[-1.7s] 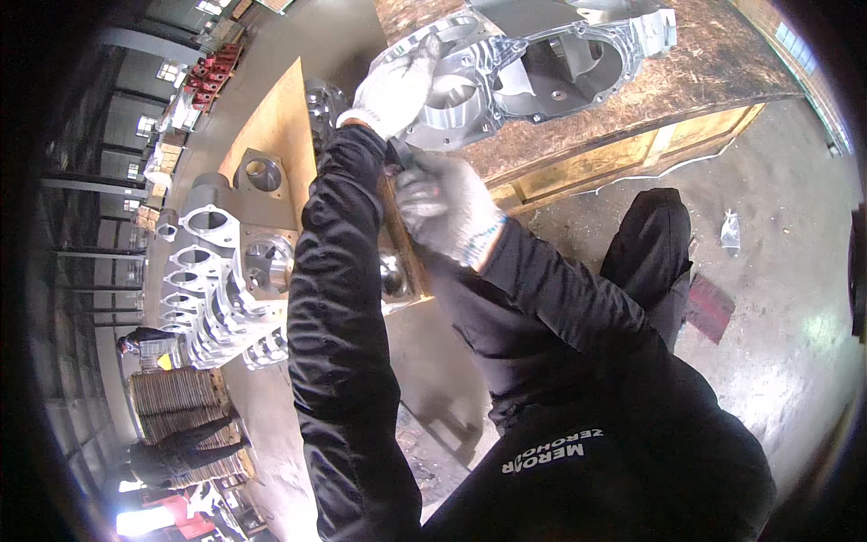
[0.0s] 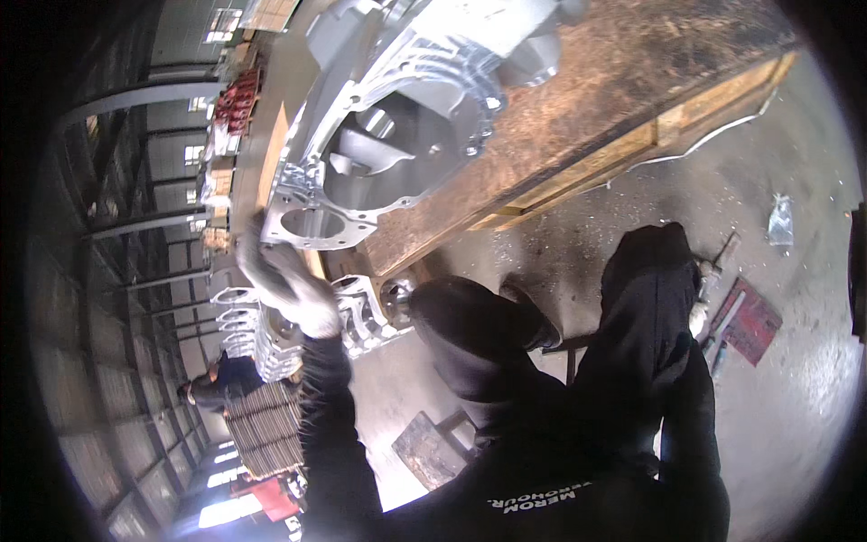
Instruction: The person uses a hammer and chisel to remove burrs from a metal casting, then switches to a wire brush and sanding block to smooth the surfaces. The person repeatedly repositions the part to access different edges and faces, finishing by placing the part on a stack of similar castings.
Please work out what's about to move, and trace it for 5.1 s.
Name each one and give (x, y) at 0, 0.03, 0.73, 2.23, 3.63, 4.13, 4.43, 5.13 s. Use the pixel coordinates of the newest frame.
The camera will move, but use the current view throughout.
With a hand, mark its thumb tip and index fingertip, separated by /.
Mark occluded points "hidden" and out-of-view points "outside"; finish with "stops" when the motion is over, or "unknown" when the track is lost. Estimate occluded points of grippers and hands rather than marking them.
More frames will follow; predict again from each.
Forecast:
hammer with metal handle: (718, 264) (721, 263) (729, 291) (691, 383) (480, 349) (476, 435) (491, 393) (543, 393)
flat steel chisel: hidden hidden hidden (528, 199) (462, 210) (467, 200) (478, 189) (476, 217)
left hand: (287, 242)/(262, 216) (292, 252)/(272, 224) (556, 359)/(562, 339) (493, 169)/(504, 135) (410, 154)/(457, 163) (407, 144)/(456, 158) (431, 134)/(476, 150) (392, 160)/(460, 162)
right hand: (695, 303)/(711, 301) (696, 304)/(712, 302) (715, 312)/(713, 317) (630, 409)/(663, 369) (489, 400)/(512, 369) (480, 449)/(487, 418) (484, 424)/(508, 391) (528, 432)/(560, 399)

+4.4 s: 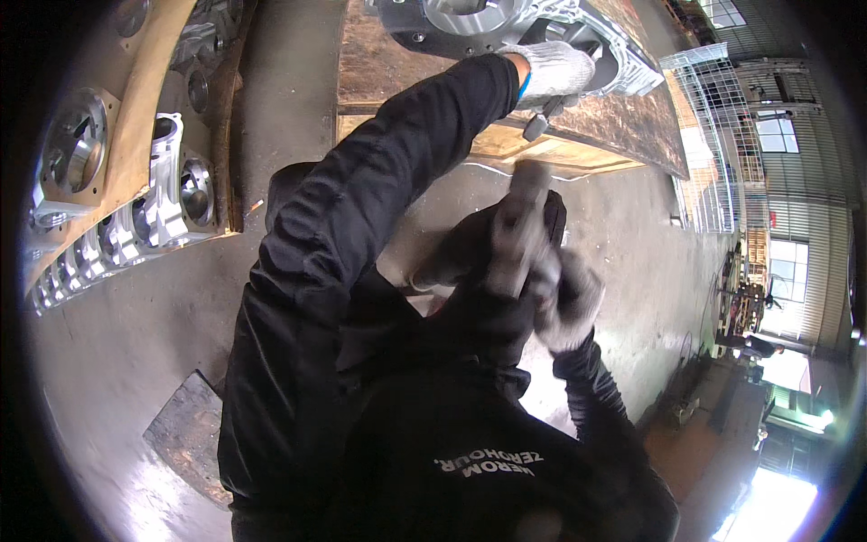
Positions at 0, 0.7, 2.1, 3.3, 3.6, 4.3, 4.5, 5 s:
silver metal casting: (528, 24) (528, 24) (528, 24) (528, 24) (528, 24) (528, 24) (528, 24) outside
hammer with metal handle: (528, 251) (549, 262) (563, 294) (492, 245) (572, 259) (556, 248) (545, 247) (570, 156)
flat steel chisel: (550, 106) (576, 122) (552, 143) (516, 71) (517, 180) (551, 226) (550, 230) (572, 149)
left hand: (597, 76)/(581, 94) (606, 71)/(608, 101) (581, 113)/(575, 127) (560, 82)/(555, 95) (590, 174)/(584, 191) (599, 121)/(600, 96) outside outside
right hand: (521, 285)/(539, 251) (543, 296)/(550, 272) (555, 319)/(556, 289) (551, 298)/(559, 278) (605, 304)/(578, 282) (566, 276)/(554, 278) (559, 265)/(550, 265) (575, 186)/(566, 186)

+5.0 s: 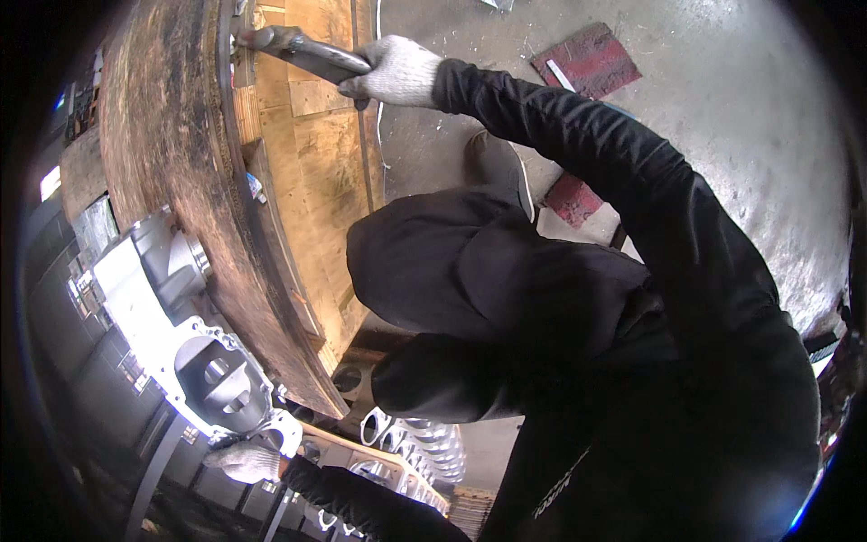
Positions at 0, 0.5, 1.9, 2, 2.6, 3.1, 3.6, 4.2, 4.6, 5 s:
silver metal casting: (183, 332) (183, 347) (220, 330) (212, 316) (205, 327) (209, 329) (218, 325) (212, 300) (221, 311) (214, 310)
file with teal and black handle: (561, 77) (561, 77) (561, 77) (561, 77) (561, 77) (576, 93) (580, 87) (265, 385) (268, 403) (272, 420)
hammer with metal handle: (314, 51) (392, 156) (344, 187) (340, 194) (325, 219) (314, 238) hidden hidden hidden hidden
flat steel chisel: (301, 60) (319, 157) hidden hidden hidden (320, 256) hidden hidden hidden hidden
left hand: (210, 448)/(206, 457) (202, 463)/(221, 449) (209, 437)/(210, 425) (216, 437)/(218, 435) (216, 436)/(213, 440) (225, 442)/(218, 452) (217, 428)/(210, 424) (210, 421)/(228, 406) (214, 430)/(235, 416) (210, 426)/(236, 415)
right hand: (343, 90)/(352, 85) (447, 158)/(440, 146) (311, 238)/(327, 231) (295, 233)/(304, 231) (308, 267)/(301, 256) (580, 115)/(588, 101) (591, 121)/(590, 112) (311, 347)/(275, 334) (299, 378)/(269, 363) (297, 392)/(255, 372)

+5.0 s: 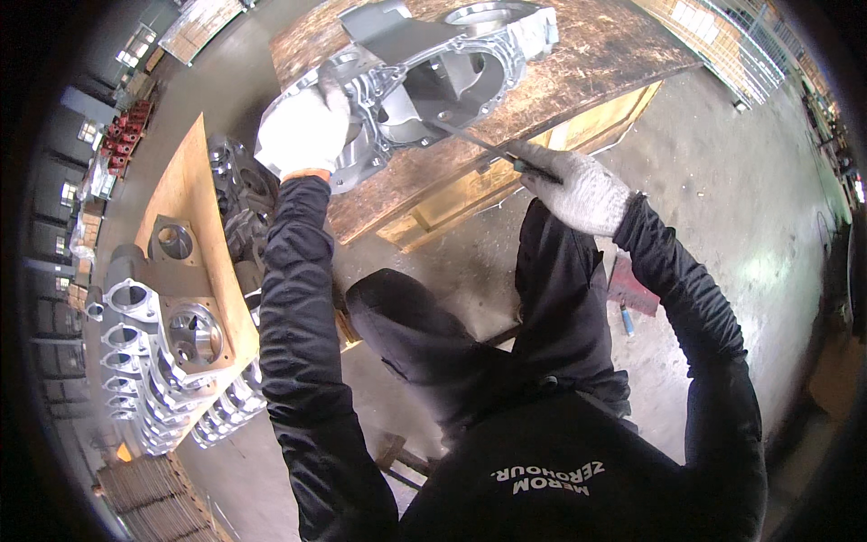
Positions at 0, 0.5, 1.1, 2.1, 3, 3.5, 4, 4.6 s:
silver metal casting: (413, 88) (412, 90) (394, 95) (403, 112) (412, 102) (371, 95) (387, 100) (408, 99)
file with teal and black handle: (499, 152) (464, 103) (487, 111) (412, 114) (450, 154) (471, 150) (434, 103) (411, 104)
left hand: (331, 74)/(319, 113) (313, 82)/(300, 116) (297, 84)/(281, 118) (319, 81)/(307, 103) (333, 95)/(305, 98) (274, 94)/(253, 105) (307, 109)/(289, 121) (319, 94)/(307, 116)
right hand: (524, 176)/(506, 137) (430, 131)/(415, 127) (426, 138)/(425, 137) (470, 101)/(446, 95) (470, 205)/(461, 182) (450, 190)/(419, 183) (407, 157)/(388, 162) (410, 143)/(412, 163)

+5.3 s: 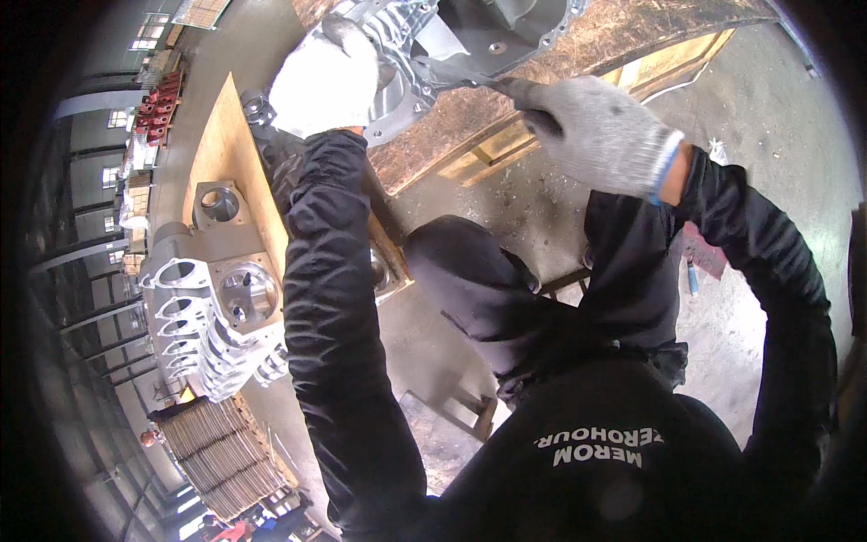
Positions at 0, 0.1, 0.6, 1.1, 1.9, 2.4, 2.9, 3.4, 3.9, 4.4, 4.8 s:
silver metal casting: (454, 34) (458, 28) (442, 52) (445, 39) (460, 24) (443, 21) (419, 26) (416, 33) (442, 0) (394, 24) (395, 15)
file with teal and black handle: (474, 83) (474, 77) (495, 56) (482, 69) (458, 52) (452, 47) (445, 63) (459, 56) (458, 54) (457, 52) (465, 51)
left hand: (342, 24)/(329, 52) (345, 21)/(335, 50) (344, 31)/(319, 51) (351, 27)/(337, 49) (357, 22)/(335, 44) (317, 38)/(296, 53) (298, 33)/(280, 55) (311, 39)/(297, 67) (305, 30)/(281, 55) (285, 53)/(260, 59) (290, 37)/(274, 60)
right hand: (524, 101)/(508, 88) (507, 92)/(499, 83) (535, 77)/(522, 52) (512, 74)/(500, 55) (501, 76)/(487, 83) (457, 62)/(453, 94) (457, 83)/(435, 93) (479, 70)/(462, 68) (464, 72)/(458, 53) (454, 71)/(452, 59) (506, 52)/(477, 46)

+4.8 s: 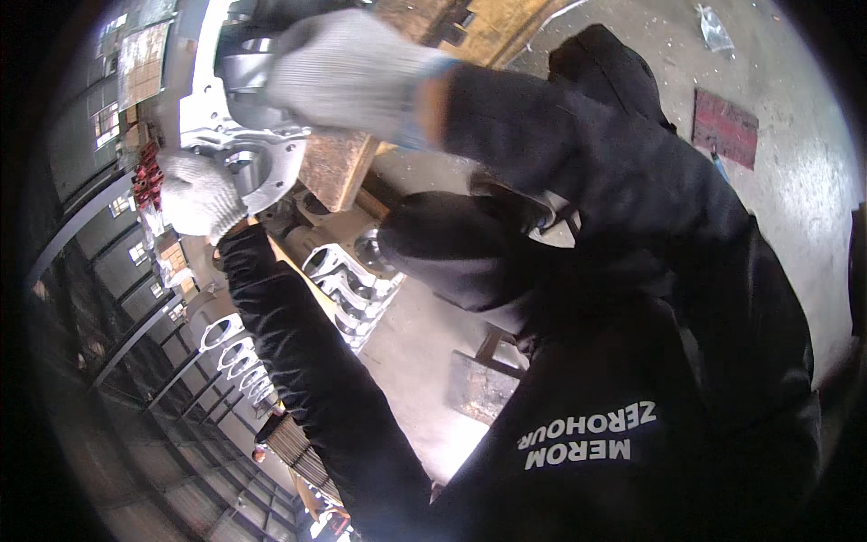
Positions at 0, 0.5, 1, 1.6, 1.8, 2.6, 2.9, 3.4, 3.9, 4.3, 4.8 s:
silver metal casting: (244, 75) (248, 90) (277, 51) (269, 67) (279, 39) (287, 42) (287, 58) (279, 64) (283, 64) (286, 67) (275, 80)
file with teal and black handle: (275, 111) (279, 106) (262, 122) (295, 118) (299, 91) (286, 120) (293, 115) (307, 111) (286, 110) (294, 109) (277, 117)
left hand: (171, 168)/(176, 188) (172, 153)/(190, 177) (182, 163)/(197, 185) (177, 159)/(203, 175) (206, 137)/(206, 158) (198, 143)/(211, 158) (209, 147)/(207, 165) (185, 157)/(195, 171) (207, 152)/(194, 166) (196, 156)/(183, 165) (193, 161)/(190, 182)
right hand: (300, 91)/(289, 89) (272, 93)/(253, 108) (283, 144)/(290, 143) (333, 123)/(341, 116) (346, 113)/(354, 95) (315, 148)/(301, 141) (340, 127)/(329, 123) (377, 108)/(355, 102) (326, 108)/(324, 107) (340, 124)/(317, 113) (315, 119)/(300, 111)

